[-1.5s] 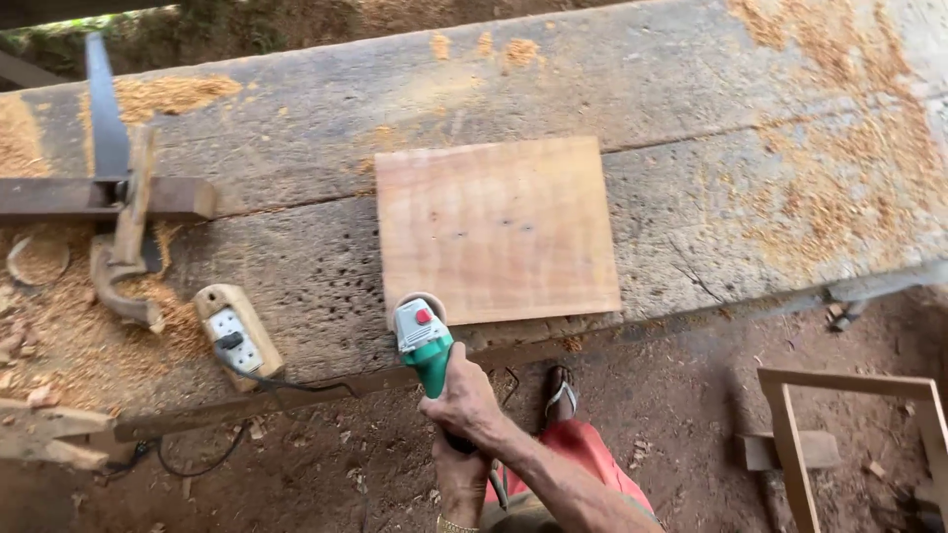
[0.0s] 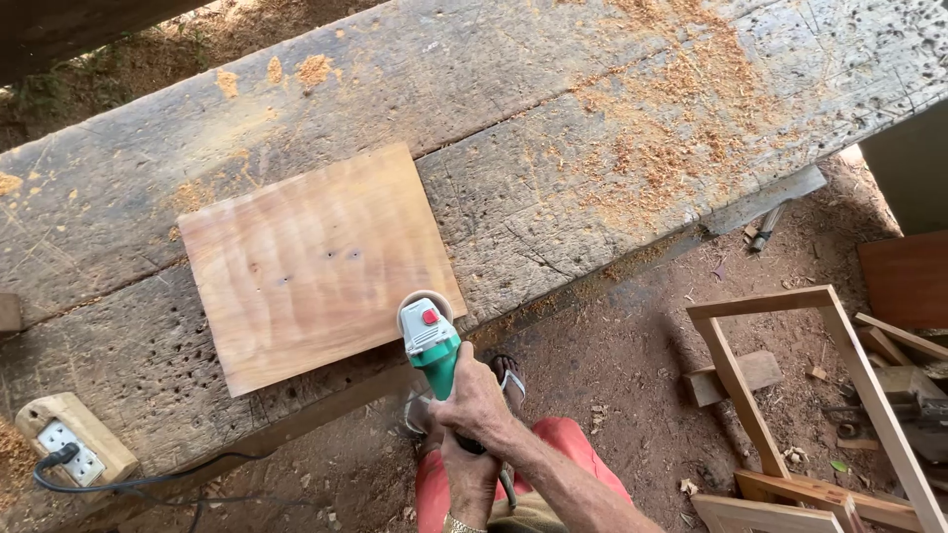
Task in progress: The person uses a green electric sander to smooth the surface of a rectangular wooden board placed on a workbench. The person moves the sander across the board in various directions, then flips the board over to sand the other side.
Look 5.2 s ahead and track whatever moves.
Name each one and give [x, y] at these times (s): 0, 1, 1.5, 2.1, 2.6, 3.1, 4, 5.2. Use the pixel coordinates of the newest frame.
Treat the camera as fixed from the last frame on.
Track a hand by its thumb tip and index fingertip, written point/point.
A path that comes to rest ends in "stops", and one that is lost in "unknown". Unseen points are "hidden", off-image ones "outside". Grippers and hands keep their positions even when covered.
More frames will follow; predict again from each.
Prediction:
green electric sander: [436, 355] [465, 345] [362, 369] [253, 393] [210, 400] [256, 381] [328, 361] [458, 314]
left hand: [504, 433]/[469, 410] [527, 426]/[483, 394] [426, 442]/[388, 414] [322, 457]/[288, 431] [293, 451]/[266, 437] [333, 448]/[306, 433] [400, 432]/[376, 418] [508, 395]/[478, 370]
right hand: [430, 398]/[457, 365] [452, 386]/[483, 354] [352, 411]/[384, 374] [242, 437]/[274, 396] [196, 448]/[225, 396] [245, 430]/[275, 387] [325, 410]/[352, 366] [451, 353]/[480, 325]

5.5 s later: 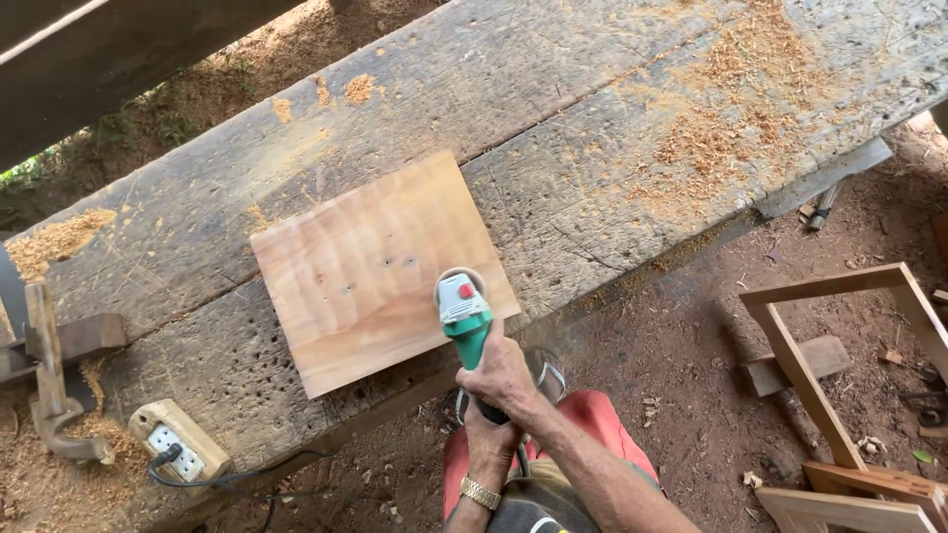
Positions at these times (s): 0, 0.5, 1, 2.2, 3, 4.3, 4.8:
green electric sander: [468, 327] [374, 361] [301, 384] [317, 350] [411, 313] [380, 350] [297, 371]
left hand: [529, 400]/[497, 378] [444, 433]/[419, 416] [378, 448]/[359, 439] [386, 415]/[361, 394] [476, 386]/[447, 367] [453, 417]/[428, 412] [375, 431]/[346, 417]
right hand: [466, 365]/[494, 328] [369, 404]/[396, 373] [294, 430]/[318, 392] [318, 393]/[341, 355] [411, 356]/[434, 323] [379, 390]/[404, 358] [296, 411]/[313, 370]

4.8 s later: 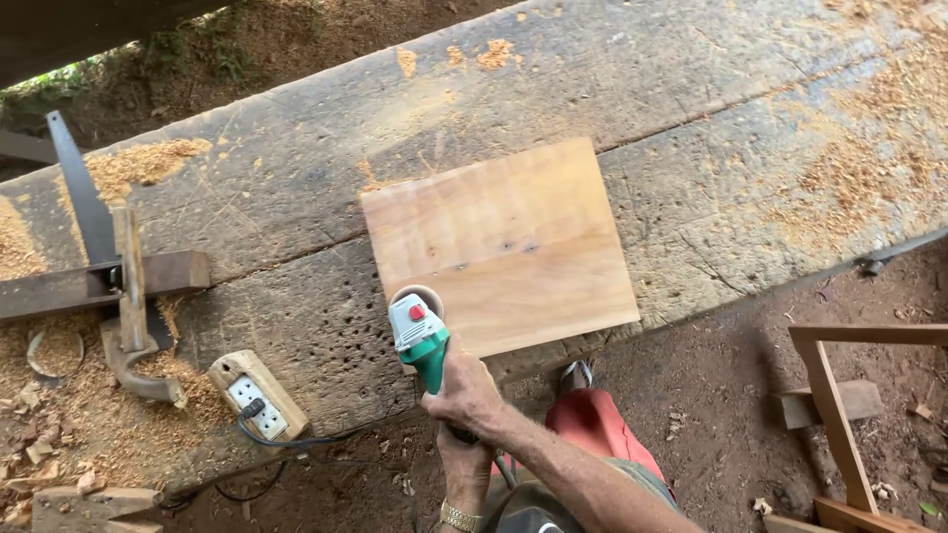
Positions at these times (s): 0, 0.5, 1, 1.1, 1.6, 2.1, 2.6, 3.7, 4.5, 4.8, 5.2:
green electric sander: [425, 348] [375, 314] [456, 286] [475, 282] [600, 262] [597, 281] [482, 299] [393, 291] [390, 260] [399, 249] [415, 239]
left hand: [500, 420]/[461, 399] [446, 375]/[428, 373] [521, 367]/[486, 342] [539, 362]/[510, 341] [647, 348]/[613, 323] [653, 366]/[614, 342] [548, 378]/[511, 362] [461, 366]/[434, 348] [455, 326]/[426, 317] [460, 317]/[437, 309] [476, 311]/[447, 297]
right hand: [434, 391]/[449, 350] [381, 360]/[396, 323] [458, 329]/[481, 298] [480, 324]/[504, 294] [592, 305]/[605, 293] [592, 321]/[623, 284] [480, 342]/[502, 311] [399, 342]/[415, 300] [395, 311]/[416, 273] [403, 299]/[423, 263] [423, 290]/[441, 251]

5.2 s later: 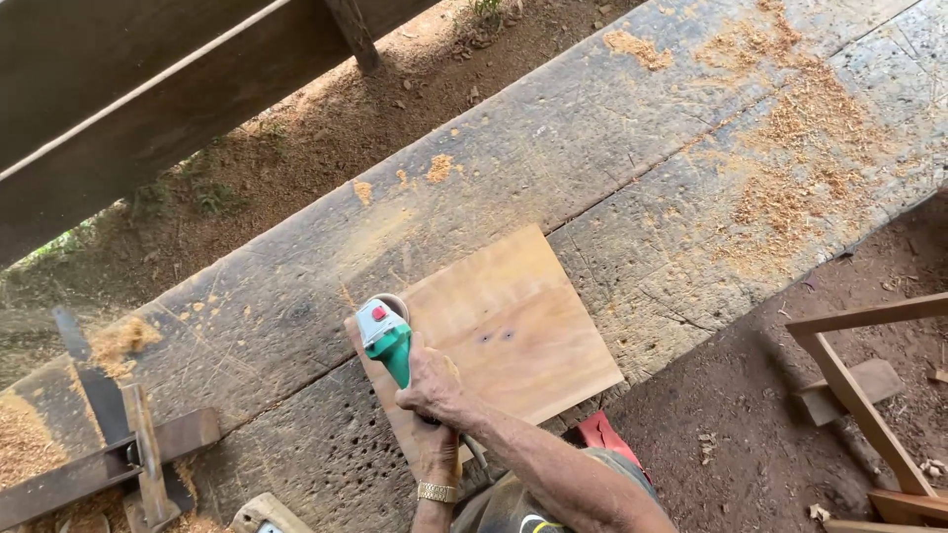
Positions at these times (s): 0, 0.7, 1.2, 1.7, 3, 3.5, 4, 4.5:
green electric sander: [390, 342] [442, 311] [488, 281] [531, 262] [390, 347] [341, 427] [397, 364] [457, 327]
left hand: [462, 398]/[434, 386] [508, 372]/[488, 367] [548, 346]/[524, 338] [592, 328]/[563, 319] [469, 392]/[449, 390] [426, 437]/[402, 427] [475, 423]/[441, 406] [526, 395]/[497, 380]
right hand: [405, 392]/[416, 349] [460, 359]/[468, 315] [499, 327]/[512, 290] [536, 313]/[553, 272] [407, 395]/[416, 344] [364, 478]/[362, 424] [411, 415]/[423, 372] [468, 376]/[481, 340]

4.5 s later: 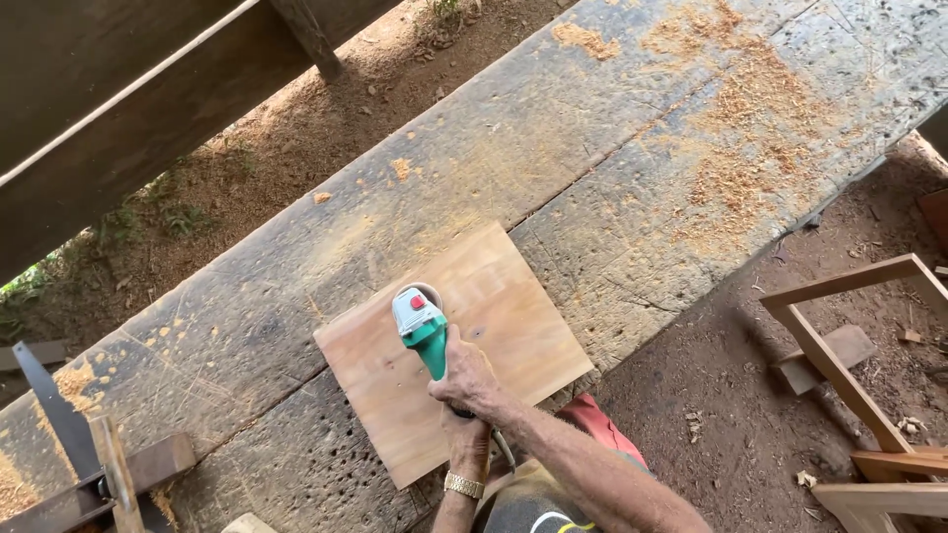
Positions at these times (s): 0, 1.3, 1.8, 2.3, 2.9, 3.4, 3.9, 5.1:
green electric sander: [425, 333] [473, 315] [421, 346] [380, 368] [331, 421] [387, 389] [454, 342] [445, 374]
left hand: [497, 396]/[470, 383] [537, 384]/[513, 372] [491, 414]/[464, 397] [454, 429]/[429, 417] [416, 460]/[395, 449] [467, 442]/[445, 431] [527, 405]/[499, 394] [521, 437]/[492, 427]
right hand: [438, 381]/[450, 344] [477, 361]/[494, 321] [427, 396]/[444, 349] [388, 416]/[401, 373] [352, 468]/[356, 421] [408, 441]/[417, 397] [478, 392]/[484, 349] [457, 423]/[468, 380]

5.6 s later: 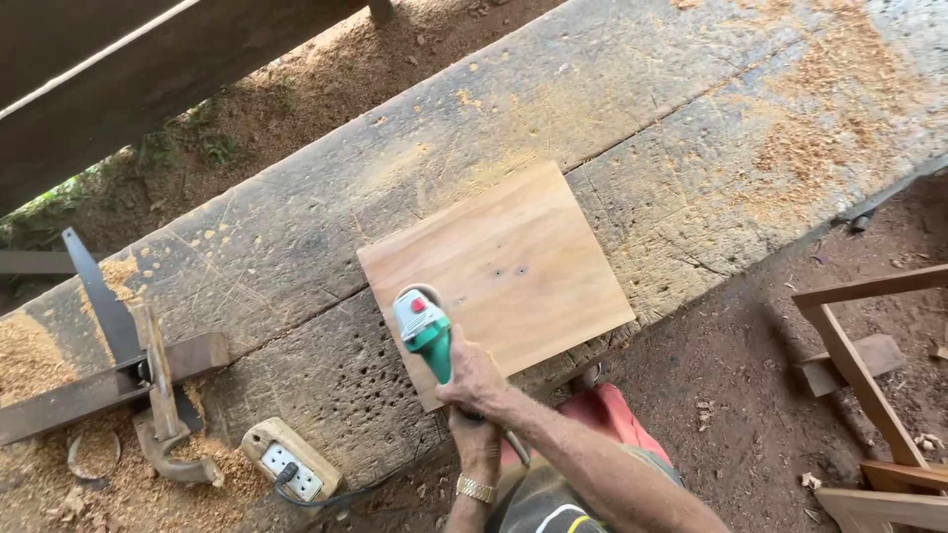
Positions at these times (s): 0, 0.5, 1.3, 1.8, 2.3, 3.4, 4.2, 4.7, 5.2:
green electric sander: [430, 336] [380, 313] [809, 353] [750, 339] [771, 311] [699, 321] [461, 387] [481, 376] [575, 353]
rectangular wooden board: [495, 283] [495, 283] [495, 283] [463, 276] [459, 251] [481, 266] [462, 238] stops
left hand: [505, 393]/[481, 392] [490, 394]/[468, 366] [635, 352]/[650, 303] [538, 393]/[542, 379] [511, 352]/[513, 344] [591, 375]/[547, 348] [546, 442]/[506, 427] [566, 438]/[539, 425] [652, 422]/[614, 406]
right hand: [446, 384]/[454, 342] [426, 369]/[420, 317] [772, 386]/[818, 363] [733, 372]/[767, 335] [750, 350]/[780, 320] [683, 371]/[709, 327] [471, 435]/[480, 394] [496, 425]/[505, 387] [588, 400]/[602, 362]

